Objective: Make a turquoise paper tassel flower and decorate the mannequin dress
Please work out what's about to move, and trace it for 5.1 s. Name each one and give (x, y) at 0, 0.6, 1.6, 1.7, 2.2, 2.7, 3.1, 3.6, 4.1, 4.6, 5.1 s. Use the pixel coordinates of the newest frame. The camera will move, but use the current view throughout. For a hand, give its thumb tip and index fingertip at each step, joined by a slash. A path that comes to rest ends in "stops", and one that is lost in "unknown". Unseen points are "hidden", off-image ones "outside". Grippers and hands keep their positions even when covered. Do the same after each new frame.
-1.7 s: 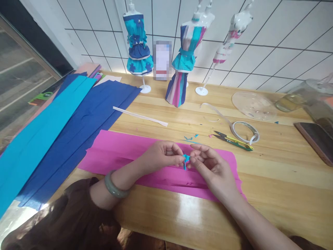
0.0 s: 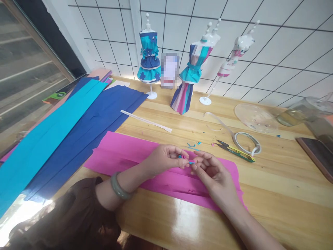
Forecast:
turquoise and pink pleated paper bow: (187, 160) (193, 162) (193, 161) (193, 161) (191, 161) (191, 168) (190, 168) (190, 167) stops
left hand: (189, 162)/(190, 159) (192, 167)/(190, 162) (193, 165)/(192, 166) (192, 163)/(191, 164) (190, 161)/(189, 163) (193, 169)/(189, 172) (192, 171)/(188, 171) (191, 169)/(189, 169) (192, 172)/(189, 166) (190, 161)/(191, 153) (190, 164)/(190, 166)

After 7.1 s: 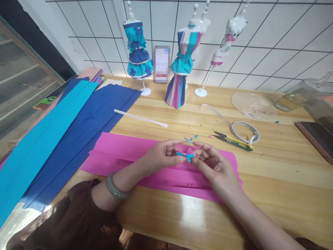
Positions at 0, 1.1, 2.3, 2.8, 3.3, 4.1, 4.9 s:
turquoise and pink pleated paper bow: (188, 156) (184, 158) (188, 157) (186, 159) (186, 158) (183, 163) (184, 164)
left hand: (187, 160)/(189, 146) (186, 157)/(183, 157) (186, 158)/(188, 160) (186, 163)/(186, 164) (184, 147)/(190, 158) (187, 167)/(186, 168) (186, 168)/(184, 168)
right hand: (193, 157)/(194, 145) (187, 162)/(187, 148) (192, 160)/(189, 146) (193, 158)/(191, 146) (193, 157)/(193, 145) (189, 164)/(188, 162) (188, 164)/(187, 166)

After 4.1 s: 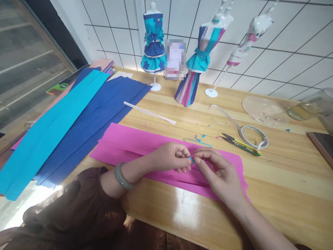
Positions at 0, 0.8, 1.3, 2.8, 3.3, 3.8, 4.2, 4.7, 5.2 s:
left hand: (195, 163)/(193, 164) (193, 165)/(191, 164) (196, 163)/(195, 161) (190, 161)/(199, 149) (190, 161)/(199, 148) (191, 161)/(199, 147) (190, 159)/(198, 146) (193, 157)/(196, 146) (195, 153)/(193, 144)
right hand: (197, 161)/(195, 159) (196, 161)/(194, 163) (199, 155)/(198, 159) (196, 161)/(193, 161) (196, 161)/(193, 161) (197, 160)/(194, 161) (198, 157)/(195, 159) (201, 156)/(198, 157) (203, 153)/(200, 157)

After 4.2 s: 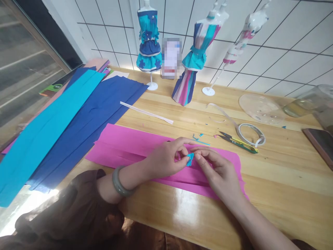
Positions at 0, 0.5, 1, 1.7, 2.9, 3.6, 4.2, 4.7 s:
left hand: (188, 159)/(195, 145) (191, 157)/(194, 145) (192, 153)/(190, 143) (194, 156)/(190, 142) (192, 159)/(192, 149) (193, 163)/(193, 145) (191, 165)/(193, 145) (190, 162)/(192, 144)
right hand: (196, 157)/(193, 159) (199, 155)/(196, 157) (201, 152)/(197, 156) (198, 154)/(194, 156) (195, 157)/(193, 156) (196, 160)/(192, 158) (213, 155)/(208, 156) (238, 146)/(234, 143)

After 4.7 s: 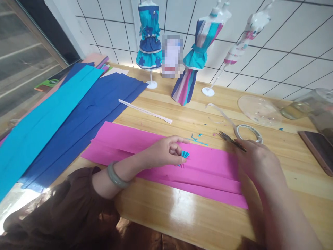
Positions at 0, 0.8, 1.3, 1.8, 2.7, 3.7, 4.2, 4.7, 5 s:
turquoise and pink pleated paper bow: (184, 158) (185, 162) (186, 171) (186, 171) (187, 172) (187, 162) (189, 161) (192, 159) (193, 157)
yellow and black thread snips: (237, 144) (211, 163) (201, 168) (202, 168) (202, 170) (231, 141) (233, 145) stops
left hand: (188, 162)/(190, 144) (190, 166)/(195, 142) (191, 177)/(200, 149) (189, 178)/(200, 149) (189, 179)/(201, 150) (192, 168)/(194, 142) (194, 166)/(194, 139) (194, 165)/(191, 135) (192, 152)/(185, 131)
right hand: (235, 147)/(232, 144) (207, 162)/(200, 162) (198, 171)/(194, 173) (200, 170)/(195, 175) (199, 171)/(198, 178) (225, 144)/(227, 136) (193, 161)/(193, 156) (196, 159)/(196, 153) (198, 157)/(199, 151)

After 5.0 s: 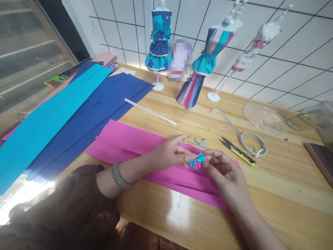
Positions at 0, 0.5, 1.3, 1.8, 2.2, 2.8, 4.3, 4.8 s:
left hand: (197, 157)/(190, 135) (195, 160)/(191, 135) (192, 163)/(191, 137) (191, 158)/(191, 137) (192, 160)/(193, 138) (193, 162)/(193, 138) (194, 167)/(194, 141) (193, 163)/(192, 139)
right hand: (203, 161)/(203, 156) (204, 161)/(206, 154) (195, 164)/(196, 153) (195, 164)/(196, 151) (191, 166)/(193, 152) (195, 162)/(196, 148) (197, 161)/(197, 151) (195, 162)/(197, 149)

